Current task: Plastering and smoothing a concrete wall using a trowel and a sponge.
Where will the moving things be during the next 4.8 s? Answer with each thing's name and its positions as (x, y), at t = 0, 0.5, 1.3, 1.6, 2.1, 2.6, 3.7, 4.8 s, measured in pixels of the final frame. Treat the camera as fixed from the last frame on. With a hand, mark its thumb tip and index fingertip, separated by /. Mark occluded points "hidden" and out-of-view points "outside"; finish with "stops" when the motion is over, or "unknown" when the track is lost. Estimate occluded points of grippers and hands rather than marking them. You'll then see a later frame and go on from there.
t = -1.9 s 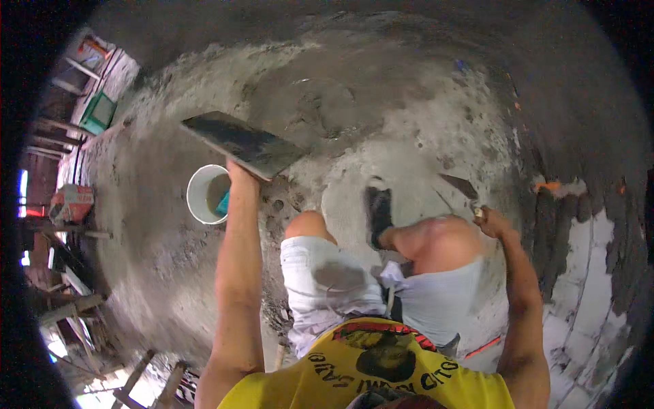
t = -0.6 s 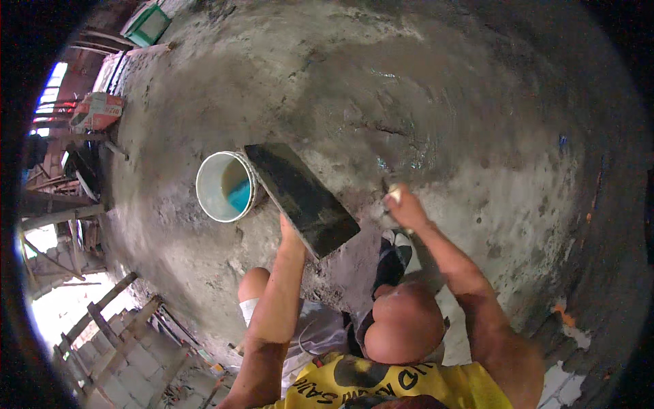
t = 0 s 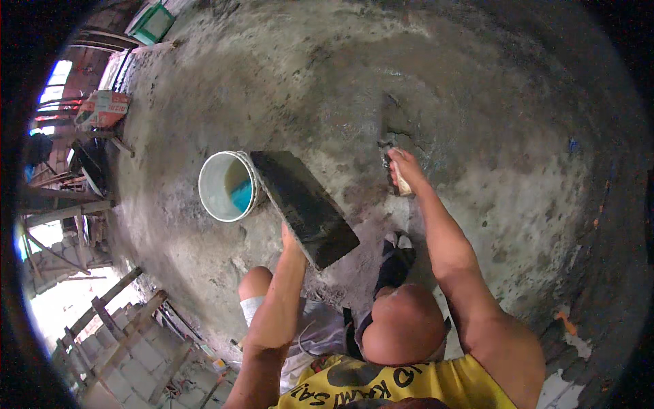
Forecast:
rectangular plastering float with yellow handle: (305, 208) (323, 204) (343, 171) (377, 142) (394, 136) (326, 141) (519, 357) (484, 374)
pointed trowel with white handle: (388, 143) (372, 103) (428, 116) (467, 105) (419, 157) (380, 178) outside outside
left hand: (295, 207)/(306, 199) (311, 203)/(322, 196) (336, 164)/(342, 161) (370, 133)/(375, 134) (387, 125)/(392, 132) (328, 139)/(347, 131) (525, 357)/(527, 357) (488, 375)/(485, 376)
right hand: (389, 151)/(390, 155) (368, 108)/(370, 118) (428, 129)/(430, 133) (477, 128)/(482, 121) (416, 168)/(417, 164) (377, 214)/(389, 193) outside (529, 401)/(530, 400)

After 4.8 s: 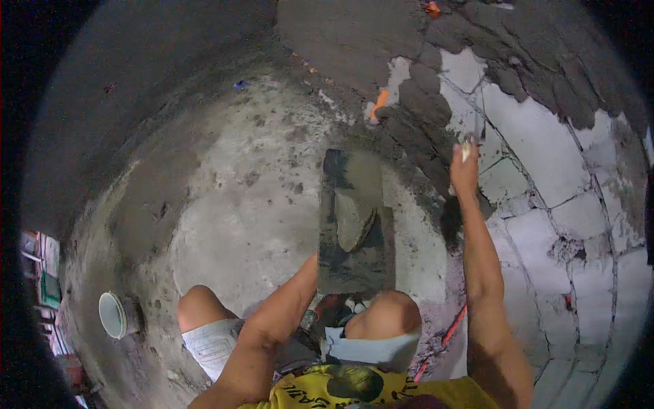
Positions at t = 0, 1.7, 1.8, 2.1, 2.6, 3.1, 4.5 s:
rectangular plastering float with yellow handle: (356, 221) hidden hidden hidden hidden (120, 291) (150, 265)
pointed trowel with white handle: (472, 133) (479, 99) (467, 96) (372, 206) (250, 169) (199, 186) (149, 197)
right hand: (449, 145)/(457, 145) (473, 113)/(477, 114) (460, 111)/(462, 114) (375, 213)/(380, 208) (268, 193)/(281, 176) (206, 194)/(216, 188) (161, 199)/(159, 191)

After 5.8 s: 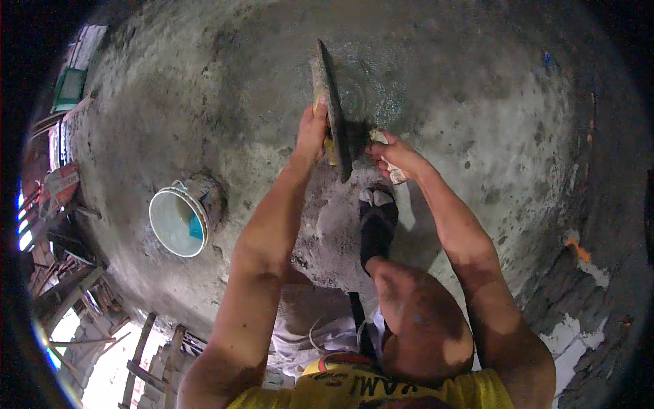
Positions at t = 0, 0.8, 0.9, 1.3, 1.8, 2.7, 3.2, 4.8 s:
pointed trowel with white handle: (366, 130) (525, 337) (544, 343) (514, 354) (518, 361) (531, 361) (537, 380) (545, 350)
right hand: (372, 149)/(373, 143) (480, 376)/(511, 360) (499, 373)/(527, 355) (498, 372)/(516, 358) (495, 381)/(507, 376) (504, 381)/(514, 373) (520, 386)/(528, 380) (537, 369)/(534, 366)

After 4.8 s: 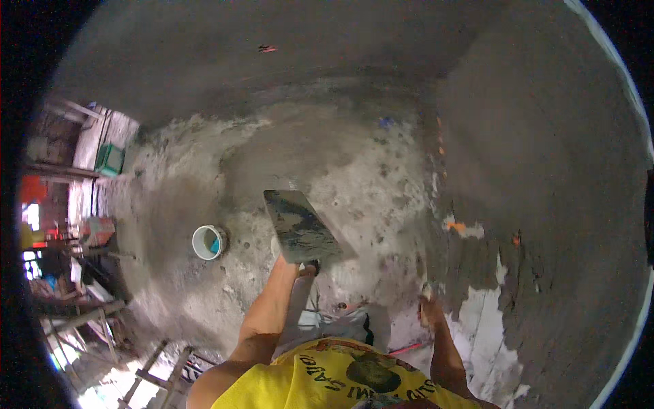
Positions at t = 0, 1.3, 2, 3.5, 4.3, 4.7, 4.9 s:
rectangular plastering float with yellow handle: hidden (246, 184) (269, 152) (318, 66) (331, 114) (321, 105) (328, 105)
pointed trowel with white handle: (426, 286) (294, 154) (310, 155) stops
teal sponge: (215, 245) (215, 245) (215, 245) (291, 121) (295, 111) (313, 97) (297, 112)
right hand: (423, 299)/(421, 298) (307, 152)/(308, 150) (274, 145)/(267, 146) (319, 73)/(310, 66) (324, 112)/(325, 112) (310, 95)/(309, 97) (321, 102)/(322, 103)

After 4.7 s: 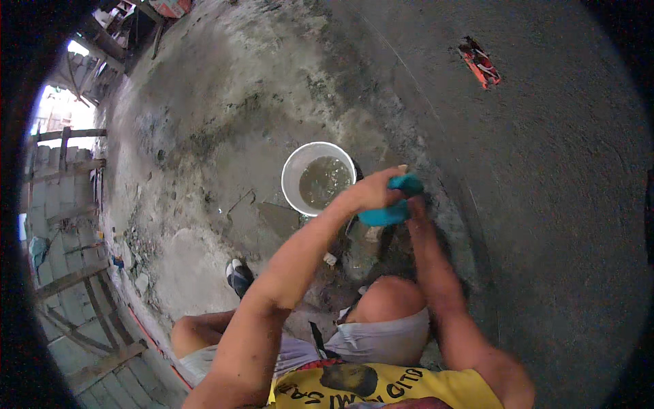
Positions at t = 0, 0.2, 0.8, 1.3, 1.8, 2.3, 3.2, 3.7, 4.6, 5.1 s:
rectangular plastering float with yellow handle: (393, 210) (407, 212) (472, 262) (546, 201) (454, 181) (439, 126) (444, 105) (429, 109) (425, 124) (435, 139)
teal sponge: (390, 201) (337, 182) (382, 182) (440, 149) (308, 184) (335, 188) (340, 189) (348, 188) (339, 195) (338, 198)
left hand: (402, 199)/(404, 174) (341, 166)/(341, 172) (392, 173)/(384, 160) (434, 140)/(434, 124) (320, 196)/(302, 172) (358, 207)/(339, 178) (360, 205)/(343, 179) (367, 206)/(349, 180) (361, 211)/(343, 186) (359, 213)/(339, 187)
right hand: (406, 178)/(402, 179) (407, 198)/(409, 198) (461, 266)/(472, 256) (520, 205)/(538, 199) (434, 169)/(448, 154) (418, 120)/(433, 103) (418, 103)/(434, 87) (410, 104)/(420, 88) (406, 122)/(419, 105) (411, 133)/(422, 125)

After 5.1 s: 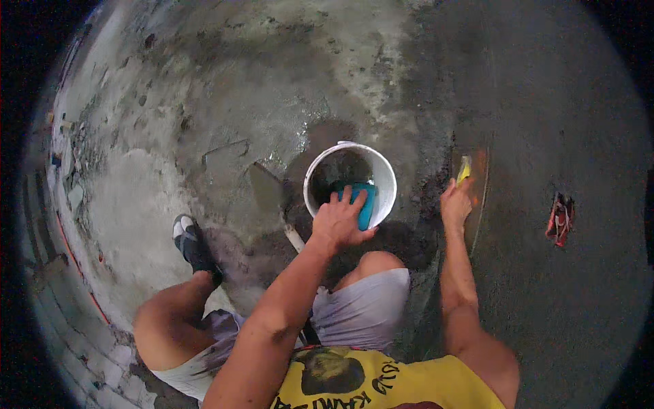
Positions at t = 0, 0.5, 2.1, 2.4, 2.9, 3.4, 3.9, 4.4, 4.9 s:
rectangular plastering float with yellow handle: (469, 192) (467, 202) (442, 220) (422, 217) (443, 239) (463, 246) (459, 242) (466, 233) (461, 228)
teal sponge: (358, 203) (359, 202) (373, 210) (366, 198) (443, 210) (375, 212) (363, 213) stops
left hand: (371, 229)/(362, 189) (370, 230)/(363, 189) (381, 236)/(370, 198) (391, 213)/(380, 176) (433, 230)/(427, 204) (377, 230)/(370, 199) (373, 232)/(363, 199) (368, 236)/(358, 202) (369, 236)/(358, 202)
right hand: (453, 172)/(465, 169) (453, 180)/(471, 177) (441, 205)/(446, 196) (413, 199)/(413, 205) (424, 229)/(437, 219) (454, 235)/(471, 233) (452, 229)/(470, 226) (453, 213)/(470, 212) (448, 207)/(467, 205)

